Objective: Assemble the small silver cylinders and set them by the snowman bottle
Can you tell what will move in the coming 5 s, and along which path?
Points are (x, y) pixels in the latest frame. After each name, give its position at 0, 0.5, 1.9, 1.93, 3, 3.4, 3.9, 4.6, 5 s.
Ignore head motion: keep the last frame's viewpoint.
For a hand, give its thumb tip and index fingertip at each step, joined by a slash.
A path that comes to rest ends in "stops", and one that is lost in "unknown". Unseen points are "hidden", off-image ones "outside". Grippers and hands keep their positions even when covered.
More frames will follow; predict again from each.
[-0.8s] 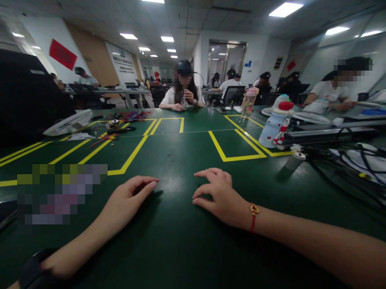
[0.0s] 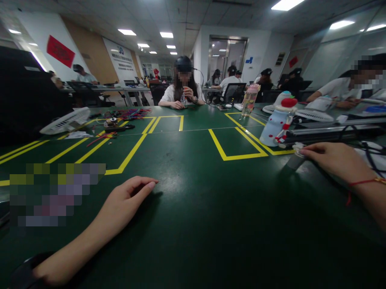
small silver cylinder: (296, 160) (296, 160) (204, 193) (204, 193) (265, 158) (292, 159) stops
tiny metal ring: hidden hidden (203, 186) (202, 187) (198, 201) (198, 201) hidden hidden hidden
left hand: (156, 183)/(157, 183) (156, 184)/(157, 183) (199, 189)/(204, 182) (202, 188)/(205, 183) (170, 188)/(172, 185) (158, 185)/(159, 185) stops
right hand: (302, 151)/(306, 152) (301, 151)/(308, 153) (205, 209)/(204, 182) (205, 209)/(204, 181) (259, 163)/(265, 154) (245, 172)/(248, 157) (274, 148)/(275, 149) (299, 150)/(303, 151) (299, 151)/(303, 152)

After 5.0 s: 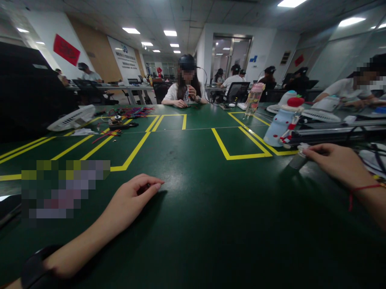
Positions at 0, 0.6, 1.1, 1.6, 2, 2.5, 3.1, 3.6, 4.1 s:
small silver cylinder: (299, 161) (236, 175) (207, 188) (207, 190) (210, 189) (297, 158) stops
tiny metal ring: hidden hidden (206, 181) (207, 178) (202, 199) (199, 198) hidden hidden hidden
left hand: (162, 183)/(163, 185) (163, 184)/(164, 185) (197, 184)/(202, 176) (205, 177)/(208, 178) (202, 200)/(202, 197) (171, 185)/(171, 186) stops
right hand: (305, 151)/(309, 153) (242, 179)/(240, 167) (208, 202)/(208, 178) (208, 204)/(206, 177) (210, 202)/(206, 179) (286, 159)/(303, 145) (263, 151)/(263, 151) (302, 150)/(306, 151) (301, 150)/(304, 151)

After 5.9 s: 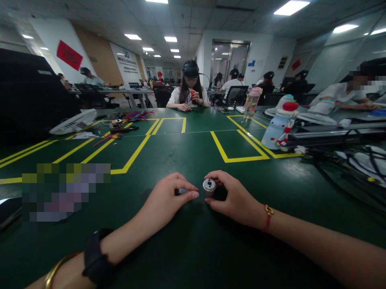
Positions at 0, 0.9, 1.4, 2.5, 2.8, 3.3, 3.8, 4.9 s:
small silver cylinder: (209, 189) (284, 162) (284, 162) (286, 163) (232, 174) (203, 196) (207, 194) (279, 161)
tiny metal ring: (199, 196) (198, 197) hidden hidden hidden hidden (208, 187) (199, 202)
left hand: (197, 191)/(198, 191) (172, 184)/(175, 183) (171, 184)/(174, 183) (171, 186)/(175, 185) (172, 185)/(175, 186) (198, 193)/(203, 188) (205, 187)/(208, 187) (165, 188)/(170, 188)
right hand: (208, 201)/(205, 182) (201, 203)/(200, 191) unknown

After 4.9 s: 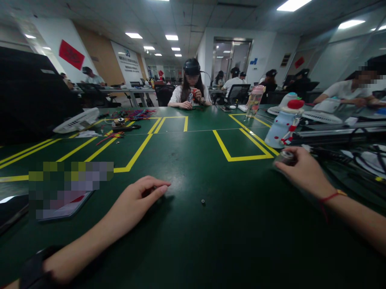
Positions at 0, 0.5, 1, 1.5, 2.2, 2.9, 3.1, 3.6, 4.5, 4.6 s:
small silver cylinder: (283, 160) (299, 161) (299, 161) (299, 161) (299, 161) (207, 194) (207, 194) (213, 195) (299, 162) (299, 162)
tiny metal ring: (203, 201) (203, 201) hidden hidden hidden hidden (207, 188) (204, 202) stops
left hand: (169, 186)/(173, 186) (167, 186)/(169, 187) (167, 187)/(169, 189) (166, 187)/(168, 190) (167, 187)/(168, 190) (167, 187)/(170, 189) (193, 189)/(196, 183) (202, 202)/(204, 201) (165, 182)/(167, 186) (165, 183)/(166, 187)
right hand: (275, 163)/(281, 152) (208, 208)/(206, 190) (298, 151)/(302, 151) (304, 151)/(310, 152) (304, 152)/(307, 154) (209, 208)/(204, 187) (209, 209)/(210, 178) (214, 209)/(209, 188) (248, 178)/(248, 162) (219, 199)/(215, 183)

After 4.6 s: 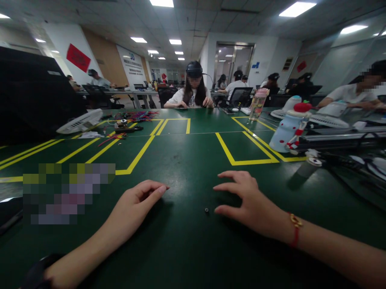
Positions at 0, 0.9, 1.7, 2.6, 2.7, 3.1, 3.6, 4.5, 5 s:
small silver cylinder: (309, 169) (309, 169) (309, 169) (308, 168) (306, 168) (208, 203) (210, 205) (310, 163) (313, 168)
tiny metal ring: (206, 210) hidden hidden hidden hidden hidden (212, 196) (201, 211) (201, 211)
left hand: (167, 188)/(169, 191) (168, 186)/(169, 192) (168, 186)/(169, 192) (167, 187)/(168, 192) (167, 186)/(168, 192) (167, 189)/(168, 194) (209, 193)/(214, 196) (159, 184)/(162, 182) (158, 184)/(159, 182)
right hand: (224, 206)/(220, 189) (321, 161)/(326, 162) (320, 161)/(324, 160) (309, 165)/(317, 161) (300, 168)/(311, 160) (212, 217)/(210, 197) (210, 220)/(209, 193) (298, 166)/(312, 155) (201, 221)/(198, 207)

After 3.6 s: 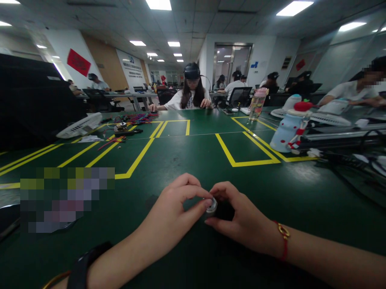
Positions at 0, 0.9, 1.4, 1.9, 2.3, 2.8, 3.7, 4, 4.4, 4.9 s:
small silver cylinder: (210, 209) (312, 163) (316, 168) (316, 168) (316, 168) (316, 168) (288, 171) (210, 208) (210, 206) (213, 205)
tiny metal ring: (212, 200) (201, 215) (201, 215) hidden hidden hidden hidden hidden hidden (206, 213)
left hand: (208, 197)/(214, 200) (157, 188)/(161, 186) (156, 188)/(158, 185) (157, 188)/(159, 188) (157, 188)/(158, 189) (157, 189)/(158, 189) (157, 189)/(159, 190) (157, 190)/(158, 190) (207, 199)/(210, 194) (206, 214)/(205, 211)
right hand: (210, 225)/(209, 196) (300, 166)/(314, 154) (201, 226)/(198, 211) (315, 156)/(320, 155) (320, 157)/(325, 158) (324, 156)/(329, 158) (286, 179)/(287, 162) (216, 221)/(206, 199) (212, 226)/(212, 188) (216, 220)/(210, 194)

